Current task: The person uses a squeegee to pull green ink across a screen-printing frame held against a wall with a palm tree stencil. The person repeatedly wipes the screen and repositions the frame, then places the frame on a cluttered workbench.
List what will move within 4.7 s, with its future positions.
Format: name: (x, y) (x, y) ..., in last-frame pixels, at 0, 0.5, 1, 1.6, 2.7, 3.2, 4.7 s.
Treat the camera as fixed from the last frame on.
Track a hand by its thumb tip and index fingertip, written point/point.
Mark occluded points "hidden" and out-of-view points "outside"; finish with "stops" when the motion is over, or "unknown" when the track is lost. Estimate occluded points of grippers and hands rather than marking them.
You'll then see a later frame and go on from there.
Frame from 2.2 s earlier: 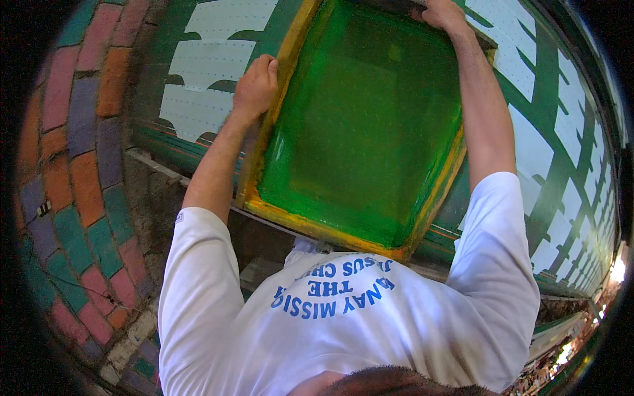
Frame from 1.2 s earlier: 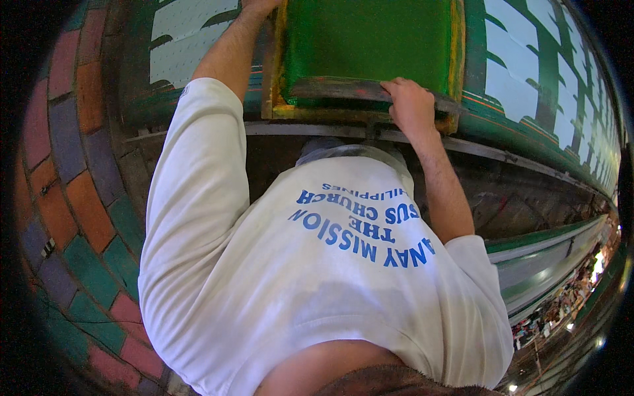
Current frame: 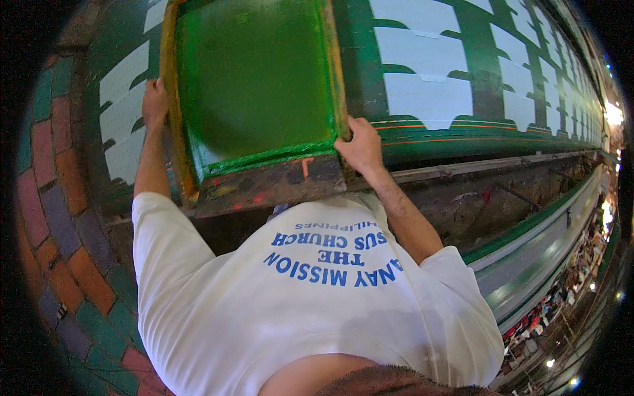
wooden printing frame with green screen: (256, 84) (319, 68) (417, 65) (400, 67) (415, 67) (414, 58) (406, 69)
dark paint-stained squeegee: (272, 184) (272, 184) (272, 184) (414, 162) (420, 140) (404, 20) (422, 28)
left hand: (159, 80)/(156, 82) (194, 49)/(187, 52) (321, 28)/(305, 31) (319, 29)/(302, 30) (327, 26)/(321, 30) (326, 32)/(323, 41) (322, 29)/(314, 37)
right hand: (338, 140)/(346, 126) (408, 123)/(412, 108) (474, 128)/(474, 114) (462, 162)/(460, 141) (428, 154)/(425, 129) (406, 24)/(407, 22) (421, 29)/(421, 29)

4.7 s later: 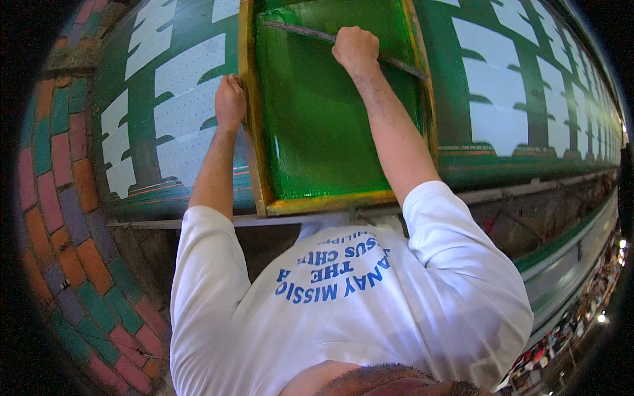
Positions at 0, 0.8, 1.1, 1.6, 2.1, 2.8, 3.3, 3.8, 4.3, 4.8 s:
wooden printing frame with green screen: (337, 94) (342, 106) (341, 106) (334, 101) (343, 92) (483, 91) (487, 98) (481, 98) (482, 120) (485, 111)
dark paint-stained squeegee: (347, 44) (355, 179) (359, 183) (359, 203) (359, 203) (359, 203) (359, 203) (494, 178) (507, 157) (498, 168)
left hand: (233, 74)/(235, 80) (246, 65)/(237, 66) (239, 67)/(233, 70) (237, 72)/(227, 76) (229, 78)/(223, 80) (414, 55)/(397, 53) (420, 57)/(403, 55) (425, 55)/(411, 57) (428, 52)/(412, 52) (427, 56)/(413, 52)
right hand: (343, 46)/(346, 44) (365, 183)/(354, 168) (365, 190)/(358, 181) (412, 161)/(421, 141) (423, 160)/(430, 144) (525, 149)/(525, 136) (526, 150)/(530, 140) (514, 186)/(505, 173) (520, 164)/(514, 156) (505, 176)/(502, 159)

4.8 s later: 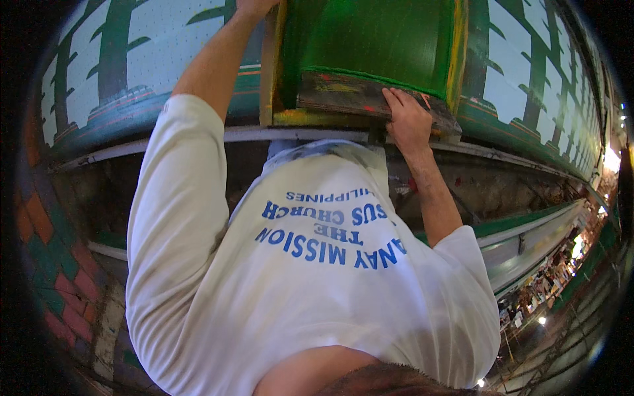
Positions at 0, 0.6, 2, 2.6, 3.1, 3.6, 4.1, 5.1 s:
wooden printing frame with green screen: (374, 32) (374, 7) (368, 34) (366, 33) (362, 29) (375, 14) (379, 14) (495, 72)
dark paint-stained squeegee: (378, 101) outside outside (375, 99) (377, 119) (388, 126) stops
left hand: outside outside outside outside outside outside outside (453, 10)/(435, 2)
right hand: (393, 116)/(386, 91) outside outside (392, 105)/(383, 85) (378, 135)/(372, 110) (434, 95)/(446, 82) (447, 105)/(457, 86) (512, 129)/(517, 120)

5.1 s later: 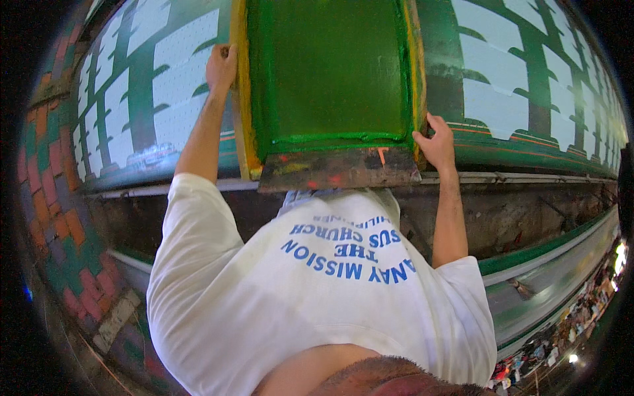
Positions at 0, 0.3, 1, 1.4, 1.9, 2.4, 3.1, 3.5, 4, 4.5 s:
wooden printing frame with green screen: (329, 67) (330, 78) (334, 70) (328, 61) (324, 54) (329, 55) (332, 65) (334, 81) stops
dark paint-stained squeegee: (339, 170) (339, 170) (340, 156) (324, 64) outside outside (339, 8) (350, 97) (335, 140) (343, 164)
left hand: (235, 45)/(227, 47) (237, 44)/(227, 47) (238, 40)/(242, 40) (233, 44)/(242, 46) (231, 49)/(233, 55) (228, 51)/(230, 57) (229, 47)/(230, 52) (238, 39)/(234, 43) (241, 38)/(236, 41) (236, 40)/(226, 40)
right hand: (418, 131)/(430, 114) (408, 139)/(422, 117) (357, 170)/(339, 147) (334, 72)/(326, 55) outside outside (336, 13)/(341, 9) (353, 108)/(353, 98) (352, 144)/(346, 135) (348, 179)/(340, 157)

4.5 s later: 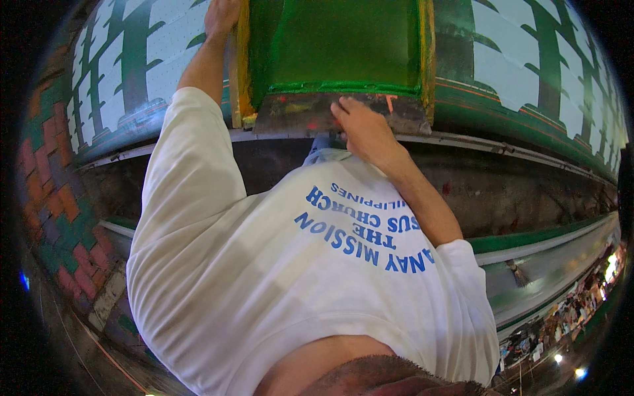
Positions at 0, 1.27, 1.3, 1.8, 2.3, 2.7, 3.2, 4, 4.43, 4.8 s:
wooden printing frame with green screen: (337, 35) (456, 18) (462, 20) (494, 48) (480, 43) (486, 71) (493, 75) (495, 44) (493, 44) (492, 39)
dark paint-stained squeegee: (342, 114) (476, 125) (476, 125) (476, 125) (509, 135) (508, 123) (507, 128) (496, 1) outside outside
right hand: (347, 130)/(339, 107) (515, 107)/(516, 93) (519, 109)/(520, 96) (532, 120)/(535, 110) (518, 158)/(514, 141) (517, 128)/(510, 114) (516, 138)/(509, 121) (501, 8)/(498, 2) outside outside

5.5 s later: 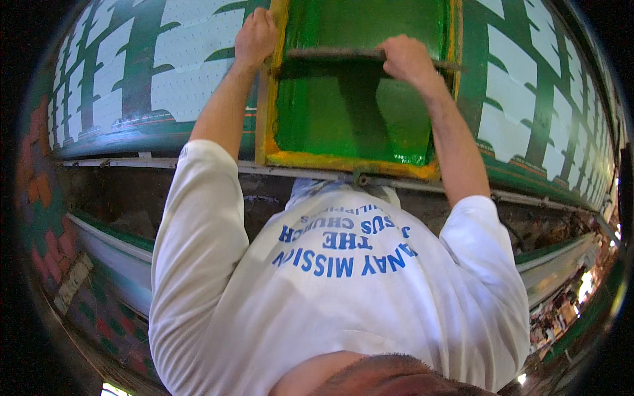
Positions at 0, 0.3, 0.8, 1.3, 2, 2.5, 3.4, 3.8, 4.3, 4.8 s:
wooden printing frame with green screen: (362, 67) (365, 69) (362, 72) (368, 74) (385, 53) (493, 94) (482, 96) (488, 116) (495, 109) (499, 98)
dark paint-stained squeegee: (374, 55) (364, 141) (363, 151) (359, 167) (359, 167) (359, 167) (472, 179) (493, 161) (475, 172) (484, 76)
left hand: (271, 14)/(266, 13) (276, 10)/(268, 9) (273, 8)/(261, 6) (260, 10)/(251, 10) (259, 8)/(251, 9) (434, 27)/(417, 21) (441, 44)/(428, 37) (452, 44)/(440, 39) (454, 46)/(441, 43) (452, 50)/(444, 52)
right hand: (390, 61)/(386, 54) (378, 147)/(369, 131) (373, 160)/(367, 147) (424, 144)/(437, 128) (450, 142)/(459, 127) (514, 161)/(520, 149) (496, 198)/(496, 184) (509, 176)/(505, 163) (489, 185)/(489, 167) (502, 84)/(500, 82)

